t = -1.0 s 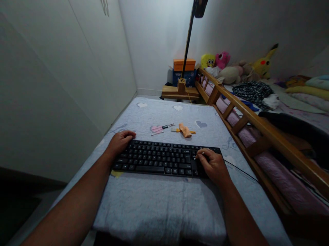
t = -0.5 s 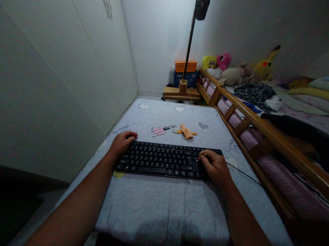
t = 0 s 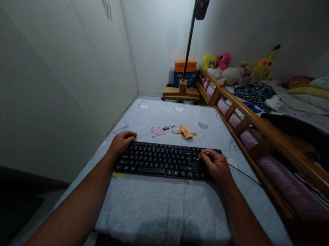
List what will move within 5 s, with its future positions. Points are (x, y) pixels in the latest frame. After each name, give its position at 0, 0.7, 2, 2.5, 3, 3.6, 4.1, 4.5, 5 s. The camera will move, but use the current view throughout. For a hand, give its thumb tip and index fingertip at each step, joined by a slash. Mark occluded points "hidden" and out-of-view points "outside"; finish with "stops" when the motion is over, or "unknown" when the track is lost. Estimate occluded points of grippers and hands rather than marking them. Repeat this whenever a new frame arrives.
cotton swab: (203, 156) (202, 152) (201, 148) (199, 145) (198, 143) (200, 149) (200, 154) (198, 157) (202, 158)
right hand: (203, 155)/(200, 159) (202, 149)/(201, 154) (199, 146)/(199, 150) (198, 143)/(197, 148) (197, 142)/(196, 146) (200, 147)/(197, 151) (200, 154)/(198, 157) (198, 156)/(195, 159) (202, 157)/(199, 160)

